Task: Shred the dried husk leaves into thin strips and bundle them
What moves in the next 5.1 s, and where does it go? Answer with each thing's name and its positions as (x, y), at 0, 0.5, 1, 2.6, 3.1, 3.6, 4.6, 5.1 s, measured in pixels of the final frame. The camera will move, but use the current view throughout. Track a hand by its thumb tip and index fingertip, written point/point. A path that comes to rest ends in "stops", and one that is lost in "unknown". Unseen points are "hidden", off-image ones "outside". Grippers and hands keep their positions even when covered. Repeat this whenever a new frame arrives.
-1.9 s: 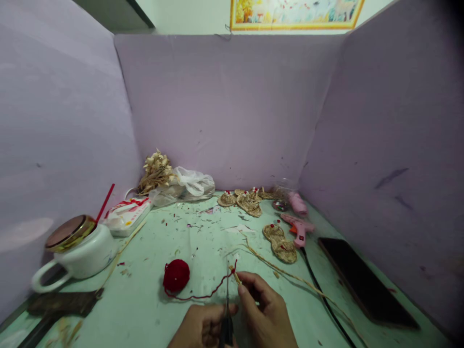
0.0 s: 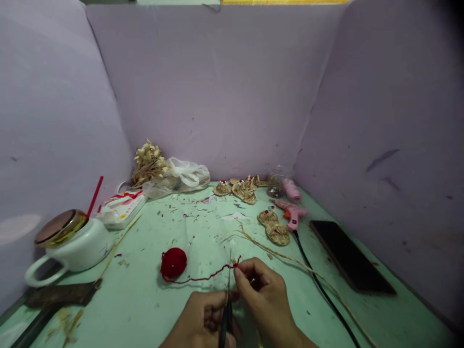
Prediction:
black-handled scissors: (228, 303) (226, 303) (226, 304) (128, 175) (141, 211) (148, 213) stops
braided husk cord: (259, 336) (259, 338) (260, 340) hidden hidden (231, 263) (211, 265) (202, 266)
left hand: outside/(241, 329) outside/(244, 317) outside/(244, 309) (139, 180)/(131, 175) (144, 217)/(140, 209) (146, 215)/(143, 214) (196, 221)/(195, 226) (179, 216)/(178, 219)

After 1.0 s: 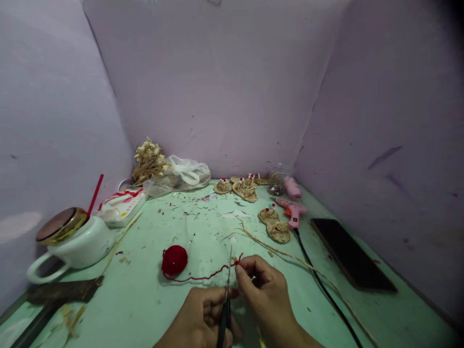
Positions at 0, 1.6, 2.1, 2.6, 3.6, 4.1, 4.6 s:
black-handled scissors: (226, 301) (128, 173) (142, 210) (148, 212) stops
braided husk cord: (260, 336) hidden hidden (231, 261) (211, 262) (202, 264) (222, 245)
left hand: (233, 346)/(245, 306) (139, 178)/(131, 173) (144, 215)/(140, 207) (147, 213)/(143, 212) (196, 219)/(195, 224) (180, 214)/(178, 217) (190, 213)/(193, 220)

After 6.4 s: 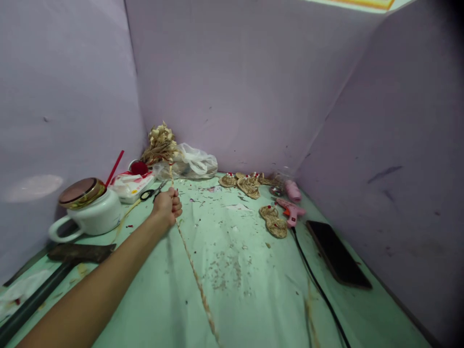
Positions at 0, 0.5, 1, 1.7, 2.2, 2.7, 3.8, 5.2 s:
braided husk cord: (199, 285) (179, 270) (173, 245) (241, 211) (237, 218) (249, 208) (270, 170) (223, 191)
left hand: (174, 190)/(174, 195) (207, 203)/(207, 208) (188, 175)/(189, 181) (242, 214)/(238, 231) (240, 219)/(233, 235) (244, 219)/(236, 231) (204, 197)/(201, 201) (221, 186)/(220, 192)

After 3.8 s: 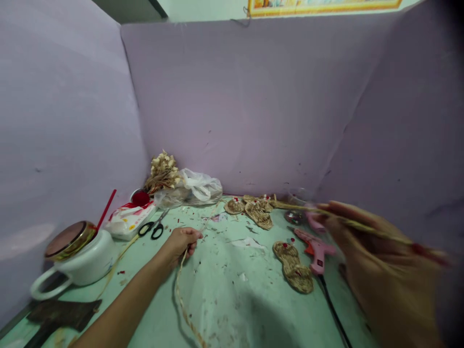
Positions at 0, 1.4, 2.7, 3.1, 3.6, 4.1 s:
braided husk cord: (279, 206) (224, 229) (226, 230) (228, 218) (231, 215) (231, 221)
left hand: (204, 234)/(201, 238) (222, 223)/(222, 229) (221, 238)/(221, 242) (212, 220)/(213, 225) (219, 222)/(220, 227) (227, 237)/(225, 244)
right hand: (327, 227)/(321, 208) (231, 230)/(227, 232) (230, 221)/(231, 232) (240, 218)/(239, 220) (239, 217)/(240, 222) (228, 225)/(227, 226)

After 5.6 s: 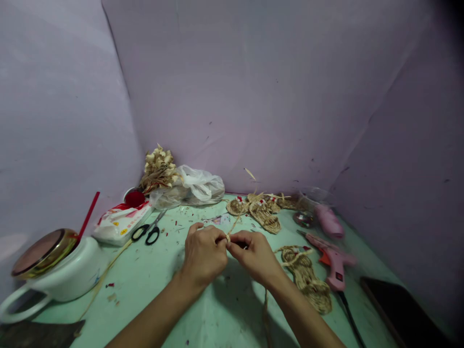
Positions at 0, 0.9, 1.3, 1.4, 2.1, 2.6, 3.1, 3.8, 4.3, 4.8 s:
braided husk cord: (229, 238) (228, 237) (232, 238) (230, 238) (264, 264) (266, 257) (265, 258) (266, 266) (266, 268) (268, 274)
right hand: (228, 244)/(225, 252) (239, 233)/(231, 213) (231, 240)/(225, 237) (231, 238)/(229, 242) (245, 223)/(249, 232) (242, 217)/(243, 226) (241, 223)/(245, 236) (244, 235)/(243, 241) (250, 238)/(243, 241) (256, 253)/(251, 257)

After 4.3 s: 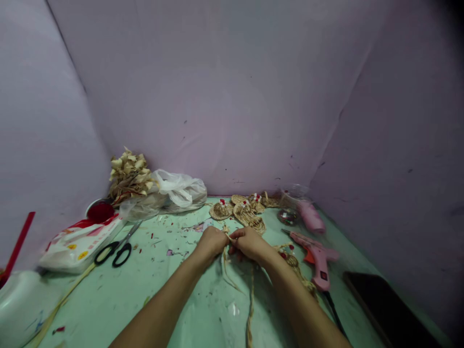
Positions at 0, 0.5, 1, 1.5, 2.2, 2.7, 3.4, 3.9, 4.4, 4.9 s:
braided husk cord: (252, 276) (254, 282) (252, 298) (250, 304) (252, 271) (273, 265) (273, 265) (273, 265) (273, 265) (273, 279)
small woven sandal: (297, 271) (297, 271) (297, 271) (297, 271) outside (267, 218) (294, 228) (320, 215) (315, 219) (248, 215)
small woven sandal: (250, 217) (250, 217) (250, 217) (250, 217) (250, 217) (250, 217) (252, 219) (260, 204) (257, 203) (257, 203)
small woven sandal: (221, 210) (221, 210) (221, 210) (221, 210) (221, 210) (221, 210) (217, 200) (243, 205) (218, 200) (218, 200)
left hand: (228, 244)/(228, 248) (222, 249)/(223, 252) (222, 248)/(223, 252) (226, 249)/(223, 254) (231, 249)/(225, 256) (222, 218)/(220, 218) (239, 205)/(237, 198) (243, 192)/(245, 191) (241, 188)/(249, 176) (244, 248)/(239, 259)
right hand: (233, 245)/(226, 250) (240, 262)/(234, 268) (224, 231)/(229, 242) (233, 239)/(234, 240) outside (277, 210)/(279, 212) (307, 222)/(307, 224) (337, 212)/(334, 213) (327, 214)/(322, 217) (262, 217)/(256, 215)

